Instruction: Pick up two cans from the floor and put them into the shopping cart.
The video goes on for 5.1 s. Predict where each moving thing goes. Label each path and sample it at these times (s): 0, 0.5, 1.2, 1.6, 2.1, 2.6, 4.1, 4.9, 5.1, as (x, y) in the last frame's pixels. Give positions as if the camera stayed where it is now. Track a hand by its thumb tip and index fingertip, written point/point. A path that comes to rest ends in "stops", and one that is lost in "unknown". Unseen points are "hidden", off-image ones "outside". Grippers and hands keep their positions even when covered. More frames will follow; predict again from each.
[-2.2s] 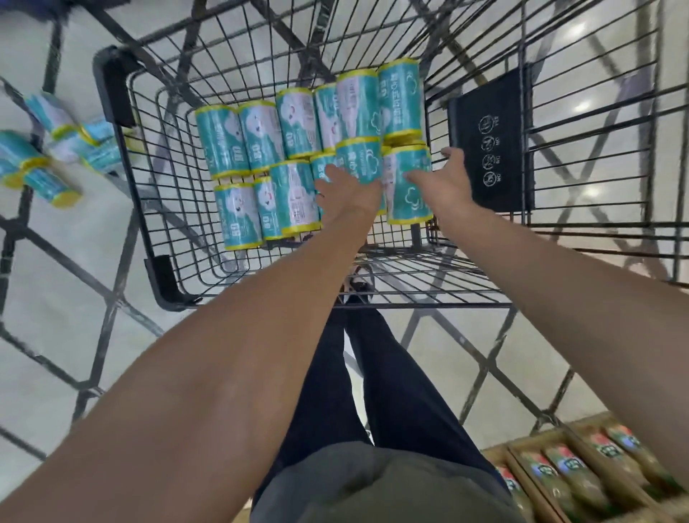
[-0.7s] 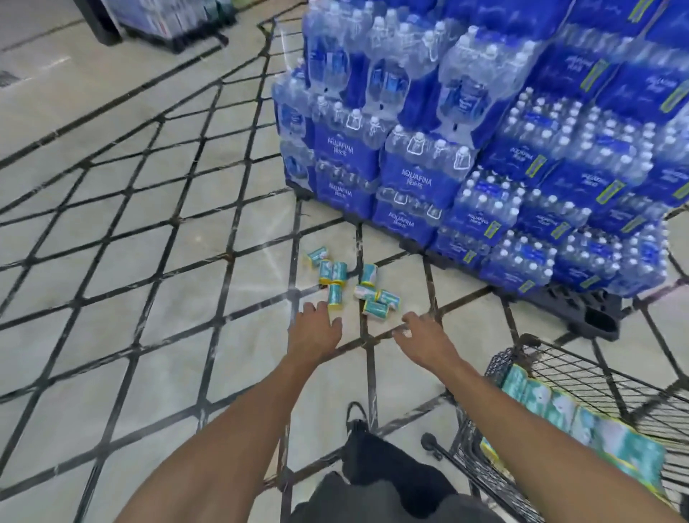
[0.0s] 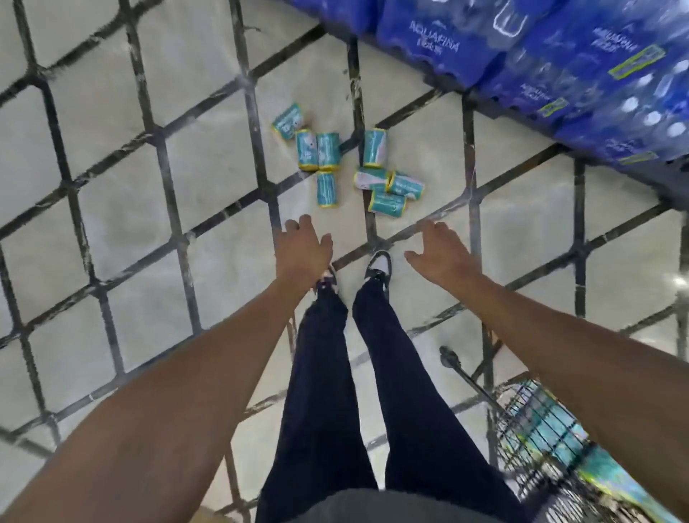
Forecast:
teal can with yellow rims: (326, 189) (326, 189) (318, 186) (344, 189) (378, 231) outside (686, 507) outside outside
teal can with yellow rims: (386, 204) (386, 204) (382, 207) (403, 193) (525, 289) outside outside outside outside
left hand: (325, 234)/(306, 226) (333, 193)/(319, 188) (330, 189)/(308, 183) (360, 190)/(330, 179) (427, 244)/(354, 211) outside/(462, 497) outside/(662, 483) outside/(669, 489) outside
right hand: (407, 251)/(420, 228) (383, 220)/(386, 197) (375, 219)/(385, 198) (384, 196)/(411, 184) (492, 286)/(548, 265) outside outside outside outside

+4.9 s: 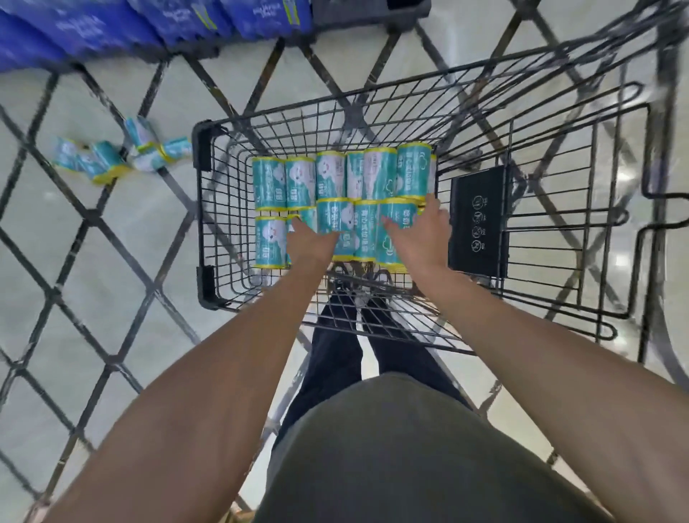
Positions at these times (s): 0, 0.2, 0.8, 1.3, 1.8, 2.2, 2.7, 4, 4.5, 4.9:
teal can with yellow rims: (149, 161) (149, 161) (149, 161) (149, 161) (149, 161) (149, 161) (147, 152) outside (31, 241) (219, 270)
teal can with yellow rims: (177, 149) (177, 149) (177, 149) (177, 149) (177, 149) (177, 149) (178, 139) outside (163, 243) (372, 272)
left hand: (336, 229)/(295, 218) (286, 232)/(258, 226) outside outside outside (122, 163)/(116, 149) (151, 163)/(145, 140) outside (56, 234)/(35, 217) (246, 273)/(227, 244)
right hand: (383, 215)/(427, 195) (358, 207)/(381, 178) outside outside (29, 126)/(39, 105) (138, 144)/(139, 121) (182, 152)/(173, 132) outside (106, 247)/(198, 216) (325, 287)/(389, 241)

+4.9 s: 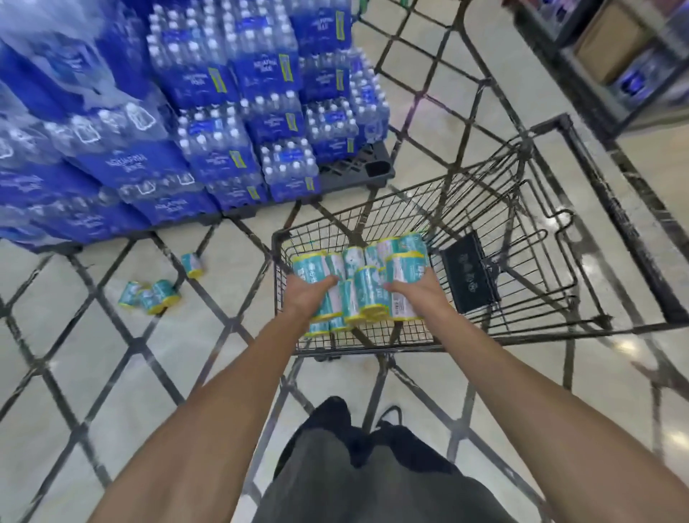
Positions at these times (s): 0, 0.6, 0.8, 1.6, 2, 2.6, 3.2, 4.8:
teal can with yellow rims: (317, 286) (355, 229) (363, 228) (372, 239) (354, 229) stops
teal can with yellow rims: (407, 285) (418, 231) (408, 229) (408, 244) hidden hidden hidden hidden
left hand: (338, 278)/(314, 279) (371, 224)/(341, 238) (376, 226)/(344, 233) (374, 245)/(351, 249) (321, 230)/(297, 231) (74, 378)/(57, 378) (39, 338)/(34, 340) (177, 287)/(158, 297)
right hand: (383, 287)/(412, 273) (397, 224)/(423, 225) (388, 220)/(415, 221) (394, 236)/(423, 228) (349, 219)/(356, 207) (160, 319)/(168, 295) (98, 306)/(108, 287) (182, 265)/(203, 257)

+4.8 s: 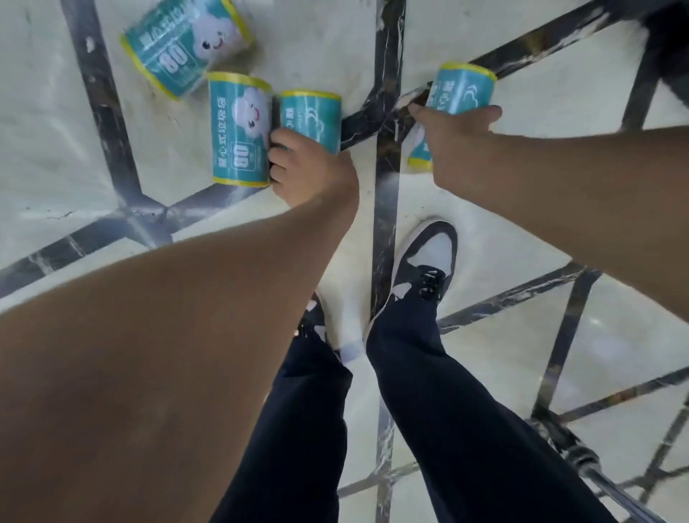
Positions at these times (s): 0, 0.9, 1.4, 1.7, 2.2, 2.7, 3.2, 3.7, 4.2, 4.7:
teal can with yellow rims: (310, 132) hidden hidden hidden hidden hidden hidden outside outside hidden
teal can with yellow rims: (452, 113) hidden hidden hidden hidden hidden hidden outside outside hidden

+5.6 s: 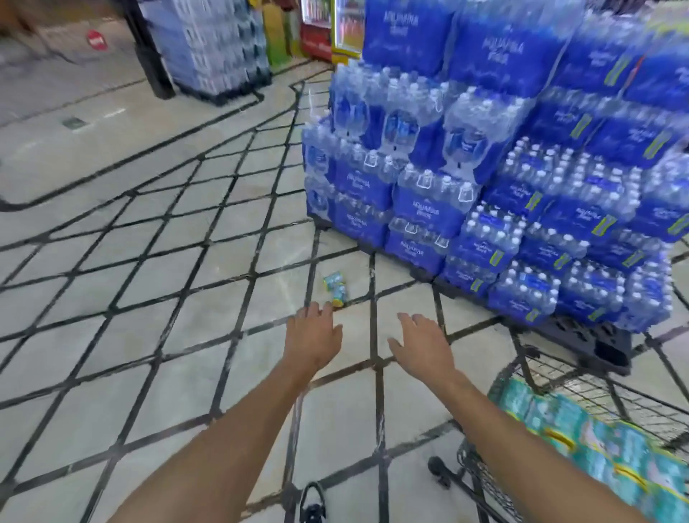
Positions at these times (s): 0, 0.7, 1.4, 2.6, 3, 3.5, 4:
teal can with yellow rims: (333, 280) (333, 280) (333, 280) (330, 259) (335, 208) (355, 248) (490, 356)
teal can with yellow rims: (338, 294) (338, 294) (338, 294) (352, 268) (375, 215) (415, 258) (570, 410)
left hand: (339, 326)/(327, 313) (316, 259)/(310, 255) (323, 268)/(322, 264) (336, 263)/(326, 258) (345, 209)/(329, 207) (370, 252)/(350, 244) (517, 370)/(479, 349)
right hand: (391, 338)/(401, 316) (356, 273)/(367, 266) (339, 272)/(352, 273) (343, 264)/(356, 268) (364, 210)/(381, 215) (398, 247)/(425, 257) (553, 395)/(588, 407)

